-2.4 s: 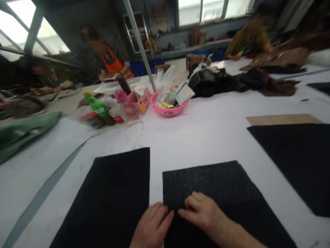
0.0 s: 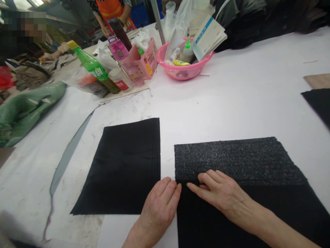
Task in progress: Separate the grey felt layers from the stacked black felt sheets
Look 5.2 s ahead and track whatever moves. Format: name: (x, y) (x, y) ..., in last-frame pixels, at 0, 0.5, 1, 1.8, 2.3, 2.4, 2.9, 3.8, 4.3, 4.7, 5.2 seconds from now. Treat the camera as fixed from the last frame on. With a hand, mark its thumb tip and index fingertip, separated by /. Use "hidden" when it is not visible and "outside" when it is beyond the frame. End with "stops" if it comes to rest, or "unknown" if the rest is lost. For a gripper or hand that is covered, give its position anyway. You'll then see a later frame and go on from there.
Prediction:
black fabric sheet: (247, 227) (253, 233) (252, 232) (254, 232) (255, 235) (255, 235) (258, 239) (260, 239) (259, 239) (261, 241) (261, 238)
left hand: (177, 193)/(183, 187) (175, 197)/(180, 187) (181, 202)/(187, 188) (183, 204)/(190, 187) (186, 204)/(194, 187) (188, 203)/(196, 186) (189, 202)/(201, 184) (194, 199)/(210, 183) (195, 199)/(213, 183) (204, 198)/(219, 183) (203, 197)/(224, 182)
right hand: (203, 189)/(188, 184) (202, 189)/(188, 185) (203, 191)/(192, 185) (213, 189)/(202, 185) (213, 187)/(204, 184) (213, 187)/(204, 184) (227, 187)/(215, 184) (241, 186)/(228, 184) (242, 186)/(230, 184) (242, 186)/(232, 184) (261, 186)/(245, 183)

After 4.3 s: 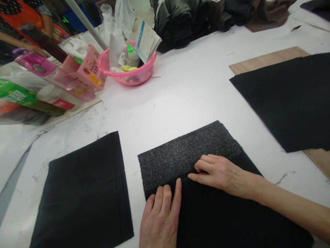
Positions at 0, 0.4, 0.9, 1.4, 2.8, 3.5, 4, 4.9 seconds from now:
black fabric sheet: (217, 220) (217, 222) (217, 219) (219, 219) (223, 212) (222, 210) (225, 208) (230, 203)
left hand: (165, 207)/(178, 182) (171, 203)/(183, 180) (172, 201)/(187, 178) (181, 195)/(195, 173) (196, 186)/(209, 166) (203, 178)/(218, 161) (206, 176)/(221, 159) (213, 171)/(226, 159)
right hand: (199, 177)/(191, 178) (199, 176)/(192, 177) (211, 170)/(202, 172) (211, 172)/(203, 172) (233, 161)/(224, 162) (237, 159)/(228, 159) (243, 156)/(232, 156) (244, 153)/(235, 154)

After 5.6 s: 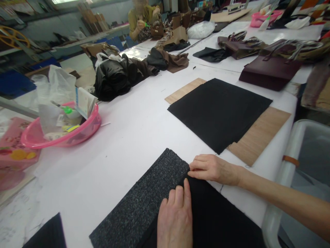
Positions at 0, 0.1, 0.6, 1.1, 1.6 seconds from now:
left hand: (176, 205)/(186, 181) (176, 206)/(185, 181) (179, 202)/(186, 179) (180, 201)/(187, 178) (187, 196)/(189, 175)

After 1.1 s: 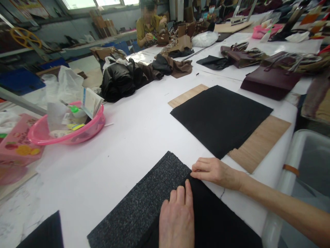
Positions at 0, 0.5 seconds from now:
left hand: (180, 204)/(187, 182) (187, 200)/(190, 179)

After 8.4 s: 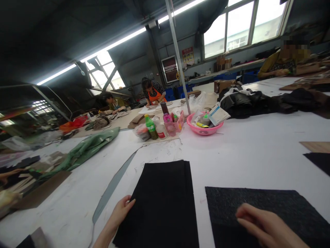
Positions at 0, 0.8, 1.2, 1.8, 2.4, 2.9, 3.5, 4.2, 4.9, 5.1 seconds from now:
black fabric sheet: (160, 201) (162, 199) (160, 198) (162, 194) (162, 201) stops
left hand: (139, 199)/(136, 203) (139, 199)/(136, 201) (138, 198)/(136, 201) (135, 199)/(136, 202) (137, 199)/(135, 201) (139, 201)/(134, 202) (137, 202)/(132, 203) (133, 201)/(129, 201) (175, 207)/(178, 190) (176, 206)/(179, 190)
right hand: (240, 222)/(242, 229) (189, 184)/(185, 181) (185, 181)/(183, 175) (180, 177)/(182, 183) (181, 178)/(184, 183) (181, 178)/(184, 182) (181, 178)/(185, 182) (181, 178)/(184, 181) (181, 178)/(183, 181) (185, 172)/(185, 173)

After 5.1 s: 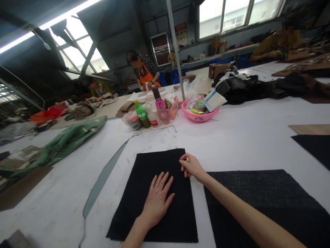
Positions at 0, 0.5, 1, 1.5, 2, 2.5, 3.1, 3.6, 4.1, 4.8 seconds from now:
black fabric sheet: (271, 231) outside outside outside outside (305, 241) (295, 226) (285, 216) (282, 214) (282, 216)
left hand: (172, 193)/(174, 177) (177, 188)/(175, 178) (221, 213)/(224, 206) (220, 211)/(221, 207) (217, 209)/(217, 207) (217, 210)/(214, 205) (215, 200)/(218, 204) (216, 203)/(220, 203) stops
right hand: (180, 159)/(180, 160) (242, 214)/(237, 209) (242, 211)/(244, 213) (247, 211)/(244, 210) outside (231, 208)/(227, 202) (235, 203)/(227, 200) (237, 203)/(227, 201) (236, 204)/(226, 201) (235, 204)/(224, 200)

